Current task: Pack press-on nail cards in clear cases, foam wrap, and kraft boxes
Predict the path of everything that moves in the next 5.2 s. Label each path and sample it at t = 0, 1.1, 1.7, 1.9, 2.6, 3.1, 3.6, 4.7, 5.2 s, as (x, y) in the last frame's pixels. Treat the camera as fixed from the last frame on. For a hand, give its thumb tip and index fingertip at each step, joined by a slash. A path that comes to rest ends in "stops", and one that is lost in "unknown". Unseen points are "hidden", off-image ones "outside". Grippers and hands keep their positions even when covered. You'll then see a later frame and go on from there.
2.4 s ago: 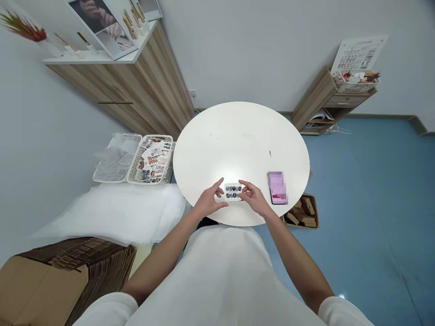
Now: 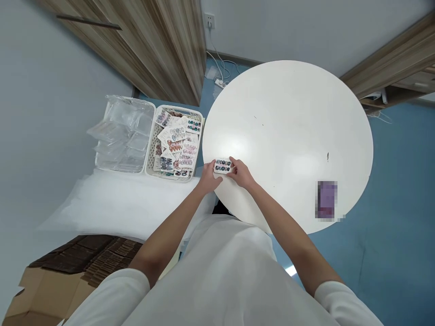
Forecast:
clear hinged plastic case: hidden hidden hidden hidden hidden hidden hidden (128, 165) (132, 182)
left hand: (221, 178)/(216, 160) (220, 175)/(214, 157) (220, 176)/(214, 158) (220, 177)/(214, 160) (228, 215)/(222, 201) (210, 252)/(201, 231) (150, 209)/(142, 195) (124, 175)/(116, 163) (122, 190)/(125, 182)
right hand: (229, 174)/(229, 157) (225, 174)/(232, 157) (225, 175)/(232, 158) (227, 178)/(234, 160) (245, 204)/(242, 190) (225, 223)/(219, 212) (170, 199)/(163, 188) (137, 167)/(137, 163) (131, 174)/(136, 166)

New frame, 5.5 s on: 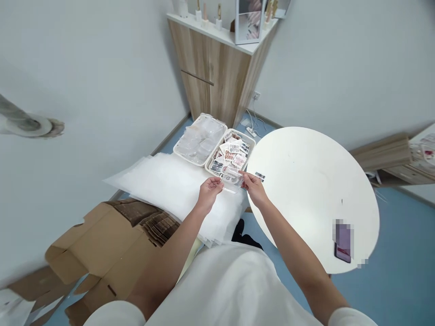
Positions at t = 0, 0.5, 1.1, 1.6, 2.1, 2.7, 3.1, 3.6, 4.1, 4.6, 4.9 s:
clear hinged plastic case: (232, 181) (278, 209) (334, 237) (333, 237) (324, 231) (326, 239) (337, 252) (338, 251) (348, 253) (347, 242) (341, 242)
left hand: (223, 184)/(220, 180) (277, 205)/(270, 197) (336, 246)/(325, 233) (335, 243)/(326, 233) (326, 233)/(315, 224) (329, 262)/(332, 227) (340, 267)/(344, 242) (344, 271)/(343, 241) (357, 276)/(352, 245) (360, 263)/(344, 235) (345, 254)/(333, 243)
right hand: (246, 175)/(239, 173) (296, 213)/(291, 205) (355, 248)/(345, 241) (356, 252)/(349, 242) (342, 252)/(338, 245) (353, 254)/(345, 243) (348, 273)/(348, 250) (346, 270)/(345, 252) (358, 273)/(361, 257) (368, 253)/(360, 243) (373, 243)/(357, 240)

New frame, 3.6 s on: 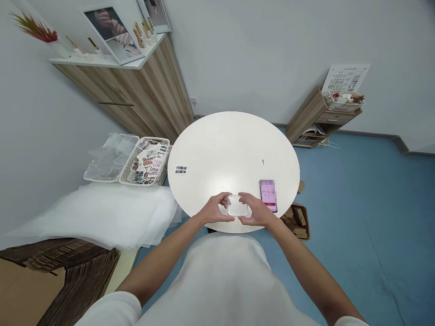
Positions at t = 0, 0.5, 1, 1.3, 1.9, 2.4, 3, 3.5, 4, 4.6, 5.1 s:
clear hinged plastic case: (237, 206) (241, 204) (241, 195) (241, 197) (233, 194) (231, 188) (231, 186) stops
left hand: (233, 220)/(234, 196) (238, 220)/(237, 195) (235, 208)/(233, 189) (235, 205)/(233, 200) (230, 204)/(227, 200) (226, 197)/(227, 193) (226, 200)/(223, 193) (227, 202)/(222, 195) (184, 186)/(181, 179) (178, 177)/(179, 166) (177, 177)/(178, 166)
right hand: (241, 219)/(238, 203) (245, 217)/(244, 202) (246, 196)/(245, 190) (250, 186)/(245, 189) (245, 199)/(242, 192) (240, 200)/(238, 190) (237, 203)/(239, 191) (236, 206)/(237, 192) (213, 196)/(210, 187) (187, 177)/(188, 166) (187, 178)/(187, 167)

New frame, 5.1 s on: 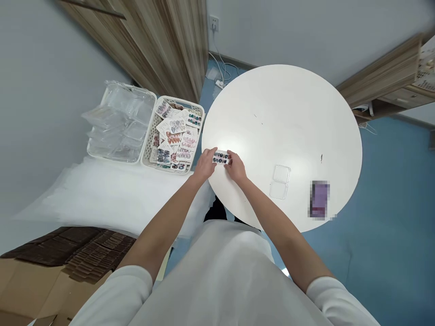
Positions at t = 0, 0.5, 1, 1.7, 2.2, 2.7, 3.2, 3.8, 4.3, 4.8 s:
white card of dark press-on nails: (221, 158) (257, 185) (282, 197) (277, 190) (279, 187) (277, 189) (285, 205) (308, 215) (310, 215) (310, 220)
clear hinged plastic case: (280, 182) (280, 182) (280, 182) (280, 182) (280, 182) (279, 182) (285, 198) (309, 206) (312, 209) (313, 210)
left hand: (215, 163)/(217, 149) (247, 191)/(253, 173) (273, 203)/(278, 187) (269, 196)/(273, 180) (270, 195)/(273, 178) (269, 193)/(267, 184) (279, 206)/(272, 199) (299, 217)/(291, 208) (301, 218)/(293, 209) (302, 220)/(292, 209)
right hand: (227, 166)/(227, 151) (260, 192)/(263, 174) (284, 205)/(287, 189) (279, 198)/(282, 183) (280, 196)/(283, 182) (283, 197)/(282, 185) (291, 213)/(290, 198) (321, 205)/(311, 195) (329, 210)/(318, 201) (325, 210)/(316, 199)

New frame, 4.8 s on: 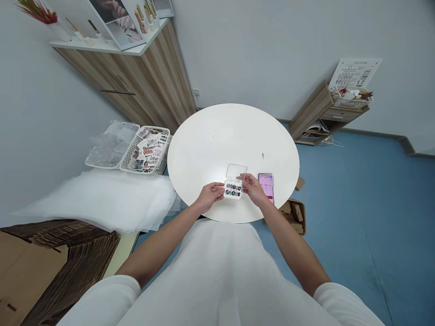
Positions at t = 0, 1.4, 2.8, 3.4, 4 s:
white card of dark press-on nails: (233, 190) (229, 190) (182, 175) (179, 162) (179, 159)
clear hinged plastic case: (235, 182) (228, 190) (183, 175) (180, 161) (180, 160)
left hand: (225, 190)/(224, 186) (223, 195)/(222, 191) (176, 183)/(178, 169) (176, 171)/(176, 160) (176, 171)/(173, 159)
right hand: (242, 180)/(240, 176) (237, 193)/(238, 189) (186, 184)/(189, 166) (183, 166)/(185, 155) (181, 167)/(188, 154)

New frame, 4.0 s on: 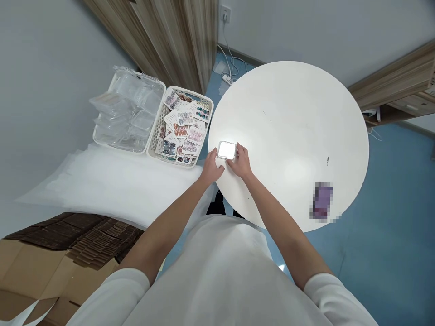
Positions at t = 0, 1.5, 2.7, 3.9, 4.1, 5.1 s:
white foam wrap sheet: hidden (151, 194) (138, 208) (249, 201) (272, 203) (266, 182)
left hand: (222, 166)/(217, 148) (183, 233)/(177, 222) (172, 246)/(179, 237) (241, 211)/(235, 198) (262, 201)/(261, 192) (257, 188)/(257, 173)
right hand: (228, 161)/(238, 143) (183, 198)/(185, 191) (150, 205)/(162, 181) (297, 210)/(290, 199) (309, 213)/(309, 205) (286, 187)/(287, 173)

